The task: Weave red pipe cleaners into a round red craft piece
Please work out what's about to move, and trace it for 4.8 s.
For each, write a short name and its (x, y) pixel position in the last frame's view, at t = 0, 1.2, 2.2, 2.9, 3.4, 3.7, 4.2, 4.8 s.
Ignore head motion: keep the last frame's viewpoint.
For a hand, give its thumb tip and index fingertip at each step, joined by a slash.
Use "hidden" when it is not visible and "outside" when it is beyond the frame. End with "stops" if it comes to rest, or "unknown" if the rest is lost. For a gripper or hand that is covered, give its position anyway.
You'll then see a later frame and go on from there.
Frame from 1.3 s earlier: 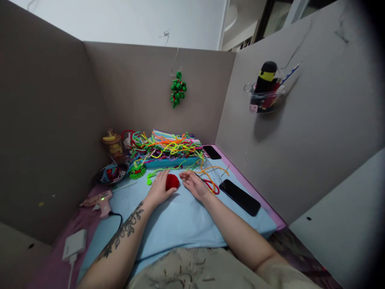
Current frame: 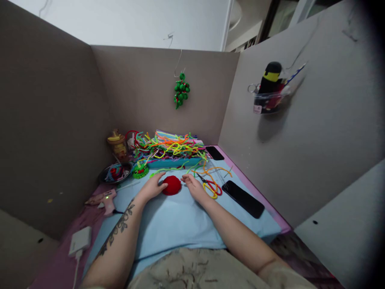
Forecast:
tangled pile of colorful pipe cleaners: (171, 149) (171, 149) (167, 146) (167, 144) (166, 144) stops
left hand: (166, 184)/(165, 173) (181, 196)/(176, 173) (181, 197)/(181, 181) (179, 198)/(180, 181) (179, 198)/(179, 182) (178, 198)/(179, 182) (179, 197)/(179, 181) (177, 193)/(180, 181)
right hand: (185, 178)/(182, 178) (184, 181)/(181, 181) (168, 147)/(161, 141) (181, 130)/(182, 127) (174, 134)/(173, 135) (179, 125)/(177, 125) (154, 133)/(152, 133) (143, 129)/(147, 130)

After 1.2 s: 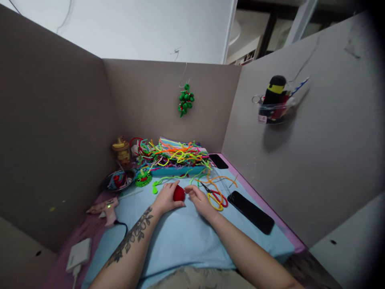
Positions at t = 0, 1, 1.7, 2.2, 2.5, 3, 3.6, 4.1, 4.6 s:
round red woven craft piece: (178, 193) (177, 194) (176, 194) (176, 194) (175, 195) (175, 195) (174, 194) (174, 194) (162, 194)
red pipe cleaner: hidden hidden hidden hidden hidden hidden (145, 135) (143, 114) (133, 162)
tangled pile of colorful pipe cleaners: (174, 155) (172, 153) (171, 151) (170, 152) (171, 150) (167, 152) (168, 150) (159, 150) (160, 148)
left hand: (185, 207)/(180, 181) (185, 208)/(185, 191) (184, 209)/(185, 191) (183, 209)/(184, 191) (182, 208)/(183, 191) (183, 208)/(184, 190) (182, 204)/(185, 191) (184, 206)/(185, 191) (136, 169)/(134, 163)
right hand: (190, 191)/(185, 191) (172, 154)/(166, 148) (185, 138)/(186, 135) (178, 142)/(177, 142) (183, 133)/(182, 133) (159, 140)/(157, 140) (148, 136)/(152, 137) (143, 131)/(147, 133) (140, 163)/(145, 161)

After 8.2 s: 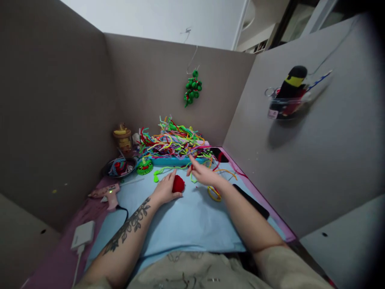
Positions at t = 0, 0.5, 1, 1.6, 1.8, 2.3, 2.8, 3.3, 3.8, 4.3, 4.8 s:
round red woven craft piece: (177, 185) (175, 180) (178, 177) (185, 175) (185, 174) (176, 176) (175, 179) (182, 181) stops
red pipe cleaner: (219, 161) (212, 160) (210, 163) (210, 162) (209, 162) (200, 168) (200, 169) (203, 166) (203, 166) (203, 166) (209, 164)
left hand: (183, 196)/(177, 170) (177, 179)/(167, 161) (171, 173)/(170, 168) (176, 173)/(174, 170) (180, 176)/(180, 173) (184, 181)/(174, 165) (178, 174)/(178, 171) (188, 190)/(183, 169) (188, 192)/(185, 171) (189, 190)/(183, 167) (185, 191)/(186, 171)
right hand: (193, 170)/(186, 155) (192, 176)/(189, 175) (187, 177)/(186, 183) (188, 177)/(189, 183) (187, 180)/(186, 184) (182, 188)/(180, 191) (183, 186)/(180, 189) (187, 180)/(184, 180) (185, 183)/(186, 186) (188, 178)/(185, 180) (192, 176)/(189, 178)

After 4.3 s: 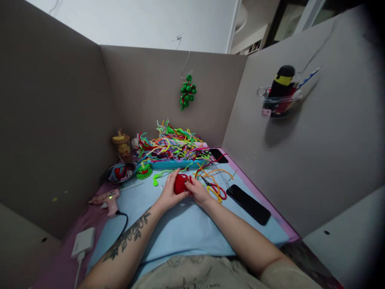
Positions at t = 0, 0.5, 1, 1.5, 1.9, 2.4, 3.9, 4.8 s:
round red woven craft piece: (181, 184) (181, 184) (182, 174) (176, 173) (178, 176) (175, 174) (179, 180) (178, 180)
left hand: (188, 193)/(181, 170) (184, 194)/(184, 174) (179, 182)/(172, 167) (169, 176)/(168, 169) (175, 180)/(172, 172) (174, 179)/(171, 170) (179, 182)/(176, 174) (181, 183)/(177, 175)
right hand: (186, 181)/(183, 183) (189, 178)/(187, 181) (191, 176)/(193, 181) (186, 180)/(186, 177) (186, 182)/(185, 184) (191, 178)/(189, 177) (187, 183)/(185, 185) (185, 183)/(186, 183)

